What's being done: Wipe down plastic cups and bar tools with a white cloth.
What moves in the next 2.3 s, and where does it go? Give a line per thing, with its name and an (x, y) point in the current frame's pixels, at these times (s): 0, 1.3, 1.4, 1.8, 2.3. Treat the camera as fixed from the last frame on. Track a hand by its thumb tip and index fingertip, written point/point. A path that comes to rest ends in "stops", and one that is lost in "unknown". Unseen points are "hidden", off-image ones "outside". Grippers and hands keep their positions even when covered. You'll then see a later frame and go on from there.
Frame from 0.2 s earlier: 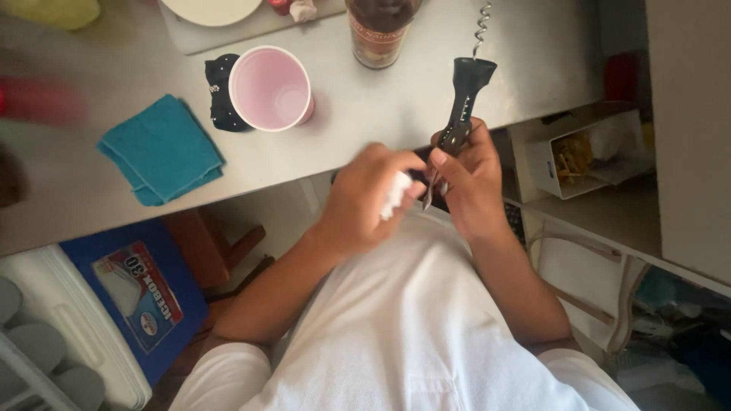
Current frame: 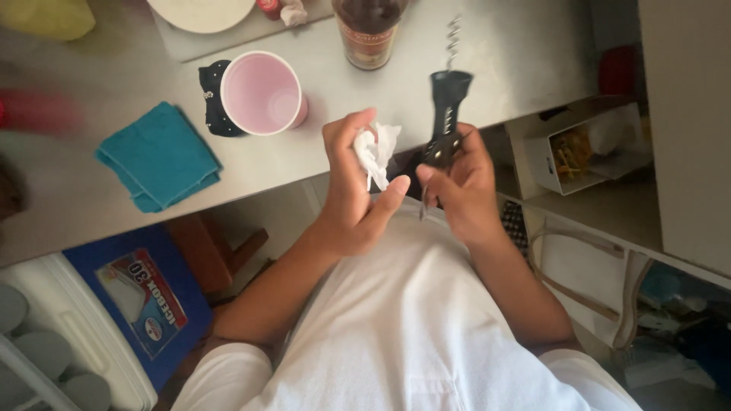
black winged corkscrew: (447, 121) (408, 151) (407, 152) (447, 142) (441, 162)
small white cloth: (376, 152) (422, 145) (423, 142) (392, 111) (413, 205)
left hand: (402, 178)/(369, 114) (394, 151)/(404, 133) (399, 150)/(407, 134) (372, 124)/(367, 107) (417, 134)/(418, 126)
right hand: (422, 170)/(440, 132) (404, 181)/(435, 138) (404, 183)/(432, 144) (428, 186)/(456, 144) (419, 201)/(433, 150)

